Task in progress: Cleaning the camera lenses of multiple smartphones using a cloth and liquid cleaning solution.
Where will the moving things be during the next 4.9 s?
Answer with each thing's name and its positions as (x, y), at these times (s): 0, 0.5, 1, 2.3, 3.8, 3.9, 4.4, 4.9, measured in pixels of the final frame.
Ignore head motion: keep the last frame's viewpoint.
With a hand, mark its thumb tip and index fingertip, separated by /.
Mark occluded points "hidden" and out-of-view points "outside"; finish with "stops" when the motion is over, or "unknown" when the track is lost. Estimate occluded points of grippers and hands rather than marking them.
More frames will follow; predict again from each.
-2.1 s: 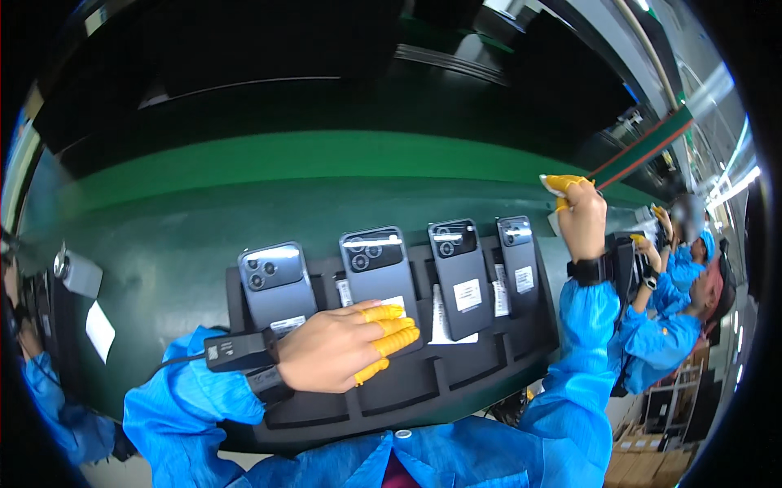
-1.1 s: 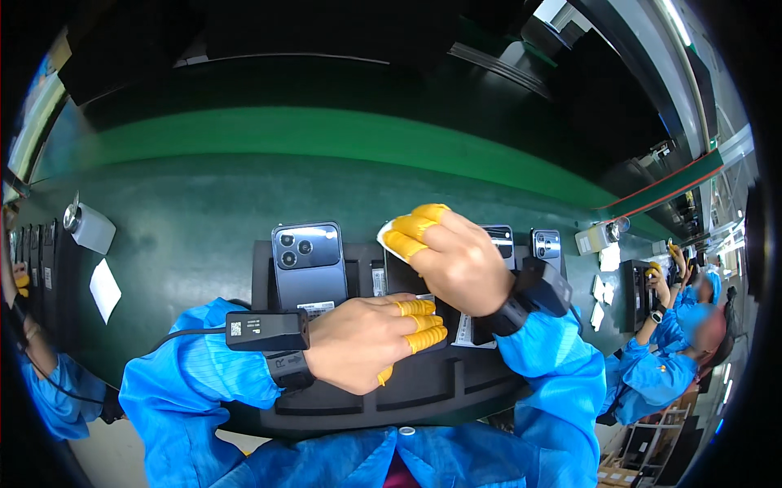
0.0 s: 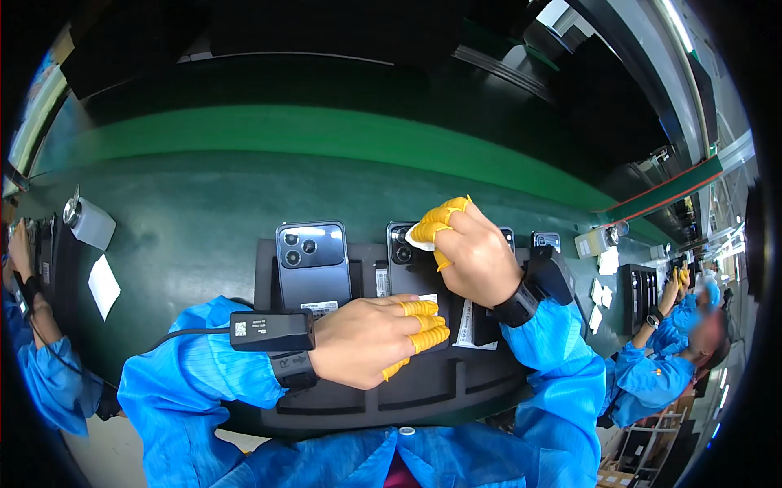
white cleaning cloth: (418, 240) (408, 282) (407, 252) (454, 232) (397, 258) (404, 256) (413, 266) (430, 244)
left hand: (396, 357)/(442, 328) (389, 362)/(426, 335) (400, 357)/(443, 329) (396, 356)/(441, 327) (389, 355)/(430, 330) (392, 355)/(431, 329) (399, 352)/(444, 329) (394, 354)/(441, 327)
right hand: (443, 250)/(429, 240) (443, 292)/(436, 286) (436, 261)/(423, 254) (476, 249)/(470, 238) (422, 274)/(418, 266) (434, 269)/(419, 251) (437, 288)/(429, 273) (461, 260)/(453, 254)

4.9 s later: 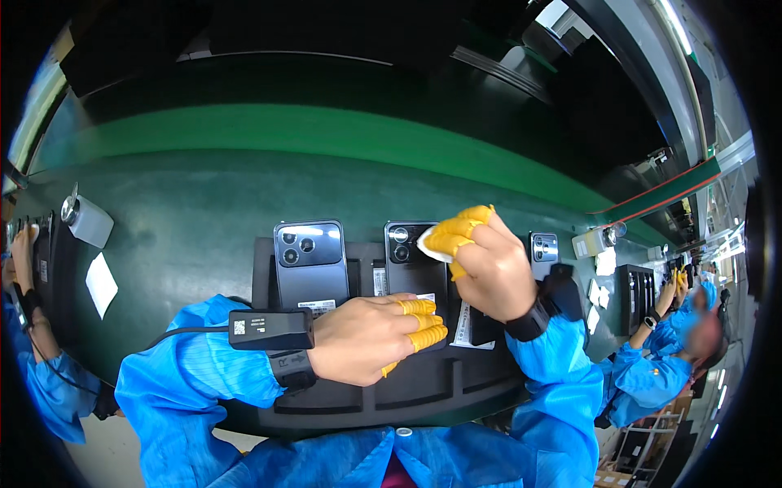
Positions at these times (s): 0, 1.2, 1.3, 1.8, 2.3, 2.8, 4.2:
white cleaning cloth: (428, 244) (398, 244) (399, 241) (411, 226) (426, 228) (427, 253) (419, 254)
left hand: (392, 353)/(439, 327) (396, 354)/(440, 327) (395, 357)/(440, 330) (394, 353)/(440, 327) (391, 354)/(437, 327) (392, 353)/(435, 328) (382, 357)/(422, 332)
right hand: (458, 260)/(451, 254) (418, 265)/(410, 245) (416, 269)/(408, 252) (431, 258)/(425, 245) (440, 263)/(442, 259) (445, 282)/(441, 271) (436, 299)/(423, 276)

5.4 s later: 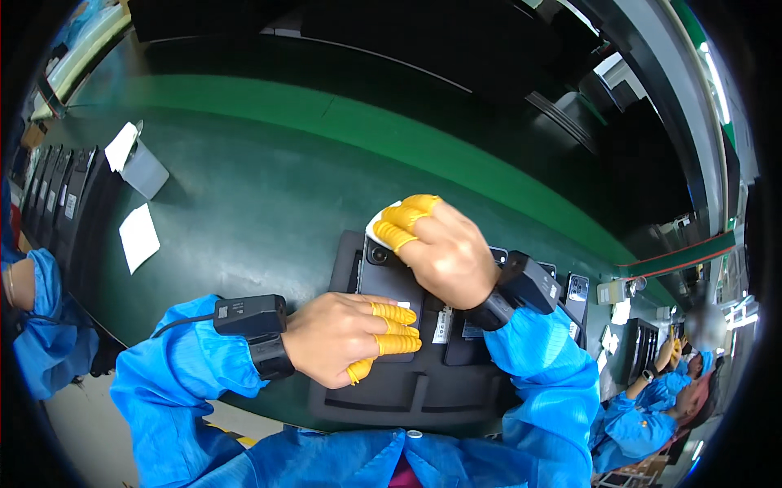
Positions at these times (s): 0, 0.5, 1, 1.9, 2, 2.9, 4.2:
white cleaning cloth: (378, 224) (391, 239) (401, 245) (397, 263) (397, 262) (605, 312) (606, 323)
left hand: (366, 356)/(417, 343) (370, 358)/(416, 344) (370, 360)/(418, 345) (372, 358)/(418, 344) (372, 358)/(419, 343) (357, 339)/(408, 340) (350, 312)/(363, 282)
right hand: (404, 250)/(385, 233) (407, 268)/(389, 247) (420, 280)/(408, 258) (410, 302)/(395, 275) (415, 305)/(398, 276) (611, 329)/(609, 314) (632, 327)/(634, 316)

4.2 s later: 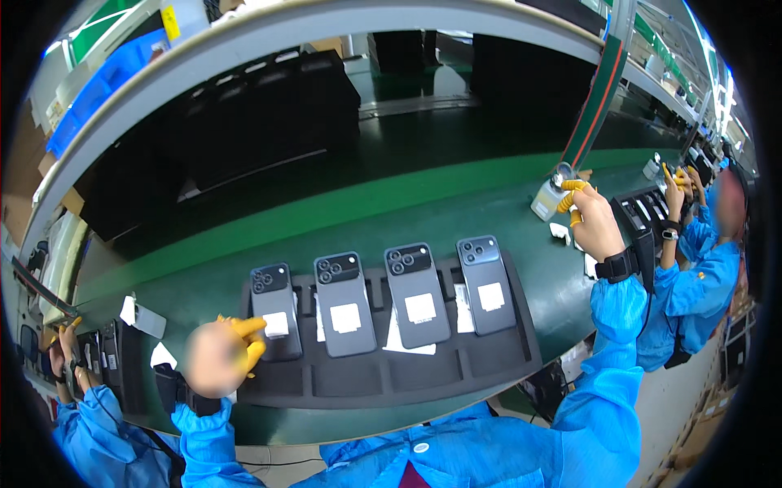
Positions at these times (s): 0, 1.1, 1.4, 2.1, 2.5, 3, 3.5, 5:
white cleaning cloth: hidden (547, 85) (556, 206) (561, 180) (523, 191) (467, 257) (464, 258) (475, 281)
left hand: (259, 350)/(261, 329) (366, 324)/(378, 307) (358, 327)/(373, 313) (399, 283)/(425, 264) (462, 351)/(477, 323) (470, 359)/(482, 327) (469, 353)/(482, 325) unknown
right hand: (578, 215)/(569, 204) (565, 88)/(549, 75) (573, 206)/(567, 185) (571, 189)/(564, 178) (538, 199)/(527, 184) (489, 274)/(472, 250) (484, 275)/(470, 255) (493, 303)/(487, 291)

